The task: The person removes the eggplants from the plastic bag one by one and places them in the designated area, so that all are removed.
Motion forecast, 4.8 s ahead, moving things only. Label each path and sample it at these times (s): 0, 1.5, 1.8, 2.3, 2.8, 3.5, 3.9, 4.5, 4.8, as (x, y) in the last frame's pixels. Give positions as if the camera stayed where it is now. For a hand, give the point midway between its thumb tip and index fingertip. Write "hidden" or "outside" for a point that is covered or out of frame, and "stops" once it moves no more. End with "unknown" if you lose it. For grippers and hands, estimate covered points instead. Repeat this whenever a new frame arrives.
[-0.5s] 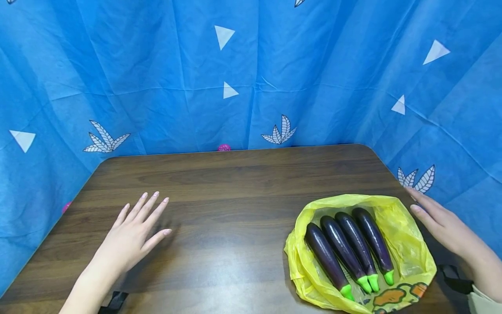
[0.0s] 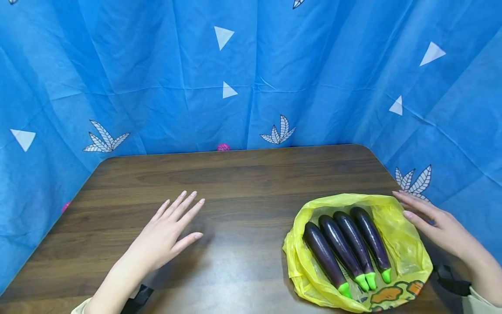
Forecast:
purple eggplant with green stem: (325, 256) (325, 256) (325, 256) (326, 254) (327, 255) (330, 255) (329, 252) (318, 238) (310, 226)
left hand: (201, 219) (326, 237) (326, 239) (319, 238) (316, 240) (319, 239) (317, 235) (302, 220) (290, 210)
right hand: (403, 204) (398, 214) stops

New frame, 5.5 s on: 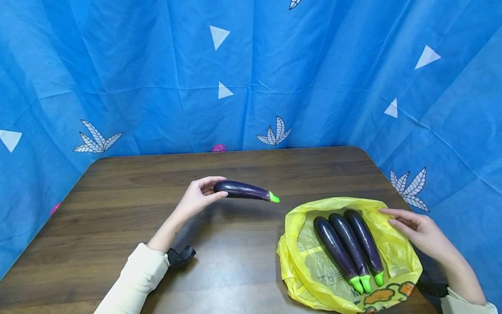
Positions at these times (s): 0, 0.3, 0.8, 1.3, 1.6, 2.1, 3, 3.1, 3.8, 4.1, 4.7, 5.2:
purple eggplant with green stem: (246, 190) (236, 187) (232, 187) (227, 186) stops
left hand: (225, 188) (216, 186) (213, 188) (208, 187) (207, 189) (207, 190) (206, 190) (206, 190) (205, 184) (221, 182) (279, 197) (316, 214)

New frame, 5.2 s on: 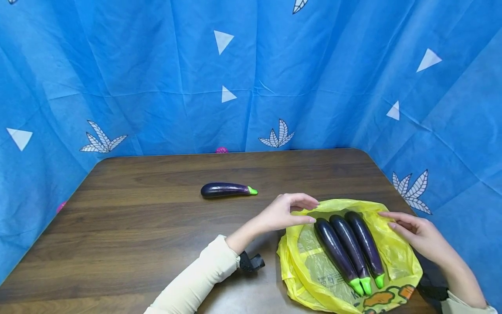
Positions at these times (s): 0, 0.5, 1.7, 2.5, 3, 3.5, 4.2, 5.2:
purple eggplant with green stem: (338, 253) (338, 253) (339, 260) (342, 260) (343, 259) (342, 260) (339, 253) (330, 220)
left hand: (318, 215) (331, 227) (328, 238) (326, 242) (328, 242) (326, 241) (322, 235) (307, 206)

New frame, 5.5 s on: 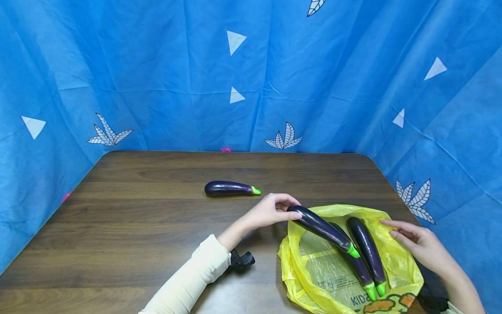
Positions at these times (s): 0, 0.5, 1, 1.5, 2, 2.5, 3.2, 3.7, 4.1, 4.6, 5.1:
purple eggplant with green stem: (324, 229) (297, 209) (271, 203) (250, 203) (233, 202) (230, 203) stops
left hand: (300, 214) (273, 200) (248, 197) (228, 199) (213, 199) (209, 201) (208, 202) (207, 202) (206, 201) (202, 202) (209, 194)

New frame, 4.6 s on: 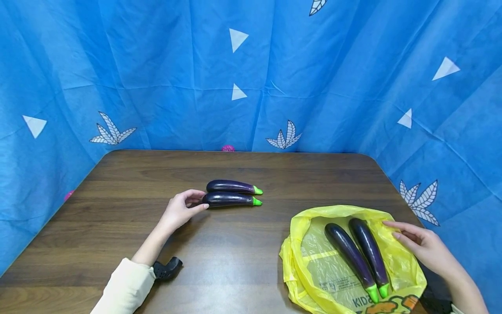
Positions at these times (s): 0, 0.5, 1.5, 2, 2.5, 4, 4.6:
left hand: (203, 201) (210, 193) (300, 204) (346, 233) (363, 246) (345, 249) (343, 250)

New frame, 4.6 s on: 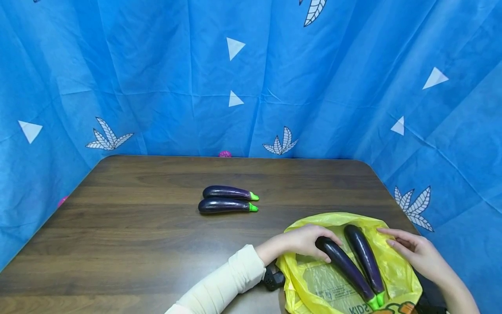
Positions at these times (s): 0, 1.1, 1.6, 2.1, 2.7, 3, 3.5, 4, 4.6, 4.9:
purple eggplant with green stem: (348, 268) (348, 266) (348, 265) (348, 265) (349, 262) (349, 261) (348, 260) (341, 256) (328, 248) (324, 247)
left hand: (339, 255) (339, 251) (338, 249) (338, 248) (337, 245) (337, 244) (334, 242) (326, 237) (312, 231) (309, 230)

